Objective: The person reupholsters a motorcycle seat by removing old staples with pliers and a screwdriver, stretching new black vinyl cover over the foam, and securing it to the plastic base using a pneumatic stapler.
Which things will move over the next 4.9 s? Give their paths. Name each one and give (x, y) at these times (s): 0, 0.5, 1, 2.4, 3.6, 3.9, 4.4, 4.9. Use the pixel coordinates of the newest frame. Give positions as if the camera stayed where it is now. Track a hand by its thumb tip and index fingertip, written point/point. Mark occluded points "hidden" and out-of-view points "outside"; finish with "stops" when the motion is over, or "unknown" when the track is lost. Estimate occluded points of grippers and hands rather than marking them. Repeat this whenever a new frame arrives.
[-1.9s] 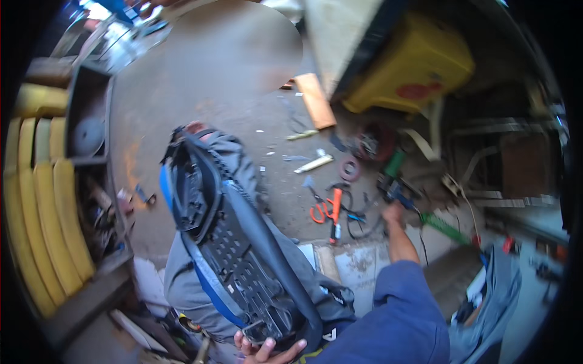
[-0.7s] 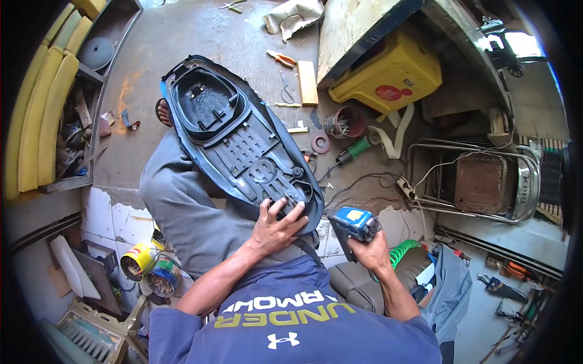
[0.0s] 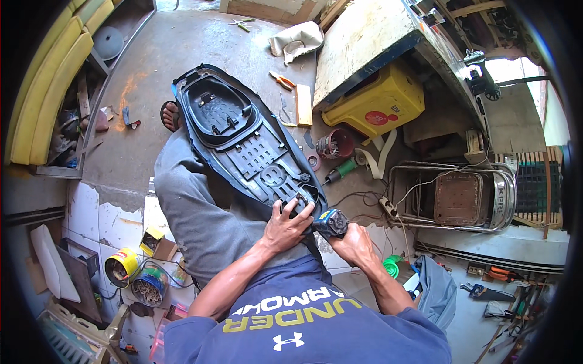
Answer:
black motorcycle seat: (248, 146) (248, 143) (95, 161) (190, 220) (289, 155) (268, 172) (253, 166) (257, 166)
blue pneumatic stapler: (332, 225) (354, 198) (304, 207) stops
right hand: (332, 235)/(340, 235) (346, 209)/(349, 203) (289, 144)/(279, 146) (340, 123)/(322, 120) (355, 152)/(337, 172) (346, 218)/(321, 187) (323, 210)/(327, 172) (339, 193)/(345, 175)

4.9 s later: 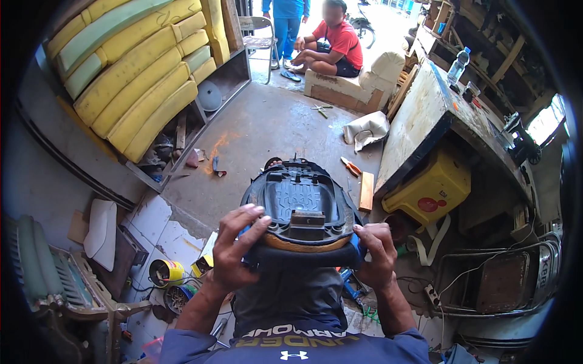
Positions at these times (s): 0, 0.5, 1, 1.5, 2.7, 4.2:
black motorcycle seat: (297, 211) (299, 227) (300, 221) (297, 210) (269, 196) (297, 210)
orange-handled pliers: (351, 167) (351, 167) (351, 167) (351, 167) (349, 161) (332, 247)
left hand: (273, 255)/(264, 222) (270, 296)/(284, 286) (274, 294)/(284, 276) (299, 293)/(311, 278) (271, 273)/(273, 264) (325, 279)/(330, 273)
right hand: (357, 249)/(354, 227) (336, 300)/(331, 279) (334, 281)/(349, 254) (318, 268)/(321, 268) (346, 179)/(355, 173) (366, 267)/(362, 262)

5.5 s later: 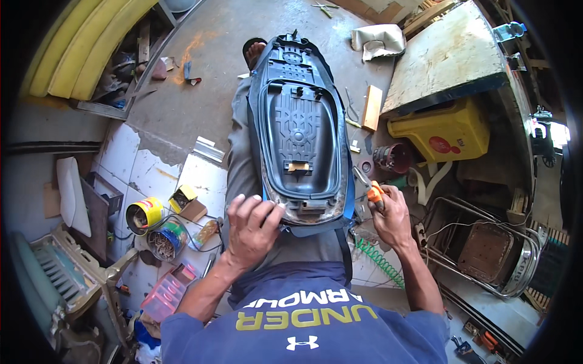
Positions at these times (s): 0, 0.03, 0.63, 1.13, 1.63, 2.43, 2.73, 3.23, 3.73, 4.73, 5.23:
orange-handled pliers: (372, 189) (371, 191) (375, 199) (374, 202) (380, 194) (360, 192) (365, 194) (368, 183) (403, 96) (269, 121) (306, 72)
left hand: (278, 227)/(287, 210) (270, 227)/(280, 207) (297, 237)/(306, 227) (318, 234)/(322, 218) (308, 237)/(299, 225) (244, 104)/(248, 98) (240, 104)/(245, 103) (245, 97)/(245, 96) (261, 139)/(242, 129) (249, 148)/(253, 146) (250, 149)/(251, 148)
right hand: (372, 206)/(374, 194) (370, 208)/(373, 196) (367, 214)/(371, 201) (365, 216)/(369, 204) (364, 206)/(369, 199) (343, 203)/(348, 200) (351, 206)/(354, 207) (354, 199)/(355, 200) (388, 120)/(386, 105) (310, 134)/(300, 128) (318, 103)/(313, 101)

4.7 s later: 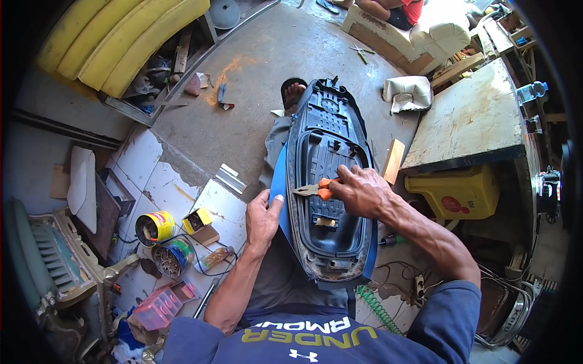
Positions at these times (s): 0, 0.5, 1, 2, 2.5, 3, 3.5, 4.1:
orange-handled pliers: (318, 189) (352, 140) (362, 156) (382, 158) (377, 138) (379, 157) (384, 192) (385, 208)
left hand: (280, 195)/(283, 193) (281, 196)/(281, 194) (291, 175)/(277, 161) (288, 138)/(273, 129) (289, 127)/(275, 117) (287, 138)/(275, 125) (288, 163)/(277, 144) (289, 179)/(279, 158)
right hand: (341, 193)/(332, 185) (351, 161)/(347, 157) (364, 181)/(365, 171) (365, 162)/(379, 167) (360, 142)/(375, 145) (363, 165)/(375, 164) (367, 199)/(373, 203) (393, 228)/(395, 217)

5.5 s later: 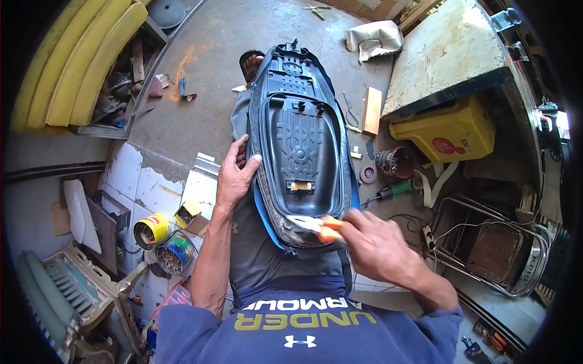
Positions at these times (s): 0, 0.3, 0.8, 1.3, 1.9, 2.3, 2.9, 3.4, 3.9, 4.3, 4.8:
black motorcycle seat: (298, 148) (299, 151) (307, 151) (313, 176) (318, 217) (342, 205) (374, 215) (324, 203) (299, 165) (298, 158) (293, 156)
blue pneumatic stapler: (353, 226) (353, 226) (353, 226) (353, 226) (353, 226) (353, 226) (353, 226) (353, 226) (353, 226) (346, 217) (354, 213)
orange-handled pliers: (321, 227) (315, 250) (351, 209) (348, 204) (343, 197) (339, 190) stops
left hand: (259, 156)/(246, 137) (255, 158)/(244, 140) (287, 263)/(294, 236) (276, 260)/(263, 272) (260, 262)/(252, 264) (283, 235)/(246, 256) (300, 236)/(256, 264) (260, 253)/(238, 257) (308, 260)/(316, 253) (308, 253)/(311, 245) (325, 254)/(325, 246)
right hand: (347, 245)/(339, 223) (348, 246)/(333, 238) (349, 218)/(355, 214) (352, 241)/(353, 239) (390, 248)/(396, 261) (406, 205)/(439, 180) (434, 204)/(445, 192) (355, 251)/(357, 233) (311, 246)/(314, 239) (346, 205)/(350, 202) (355, 217)/(359, 213)

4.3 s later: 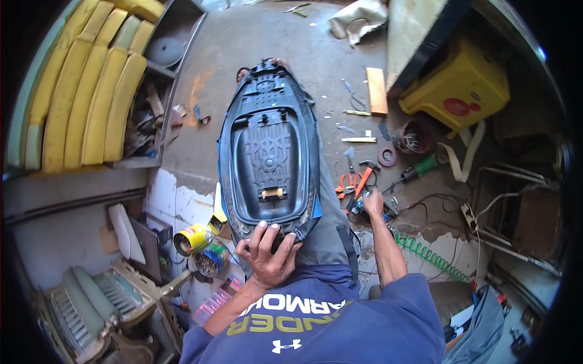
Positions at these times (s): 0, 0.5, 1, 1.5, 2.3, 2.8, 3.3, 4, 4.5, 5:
black motorcycle seat: (268, 157) (270, 156) (278, 148) (280, 147) (252, 178) (215, 223) (223, 212) (219, 214) (219, 212) (242, 205)
blue pneumatic stapler: (366, 206) (371, 200) (349, 222) (338, 219) (376, 240) (418, 240) (392, 230) (374, 231) (366, 212) hidden
left hand: (296, 245)/(293, 237) (316, 245)/(312, 237) (325, 239)/(321, 230) (326, 239)/(321, 234) (278, 272)/(280, 270) (318, 222)/(310, 218) (334, 202)/(325, 201) (321, 215)/(314, 216) (322, 208)/(315, 206) (348, 214)/(342, 211)
right hand: (366, 193)/(371, 190) (373, 205)/(379, 200) (350, 240)/(363, 237) (348, 233)/(367, 231) (381, 255)/(383, 241) (412, 252)/(416, 239) (388, 241)/(392, 237) (371, 245)/(376, 237) (366, 222)/(371, 209) (332, 151)/(339, 151)

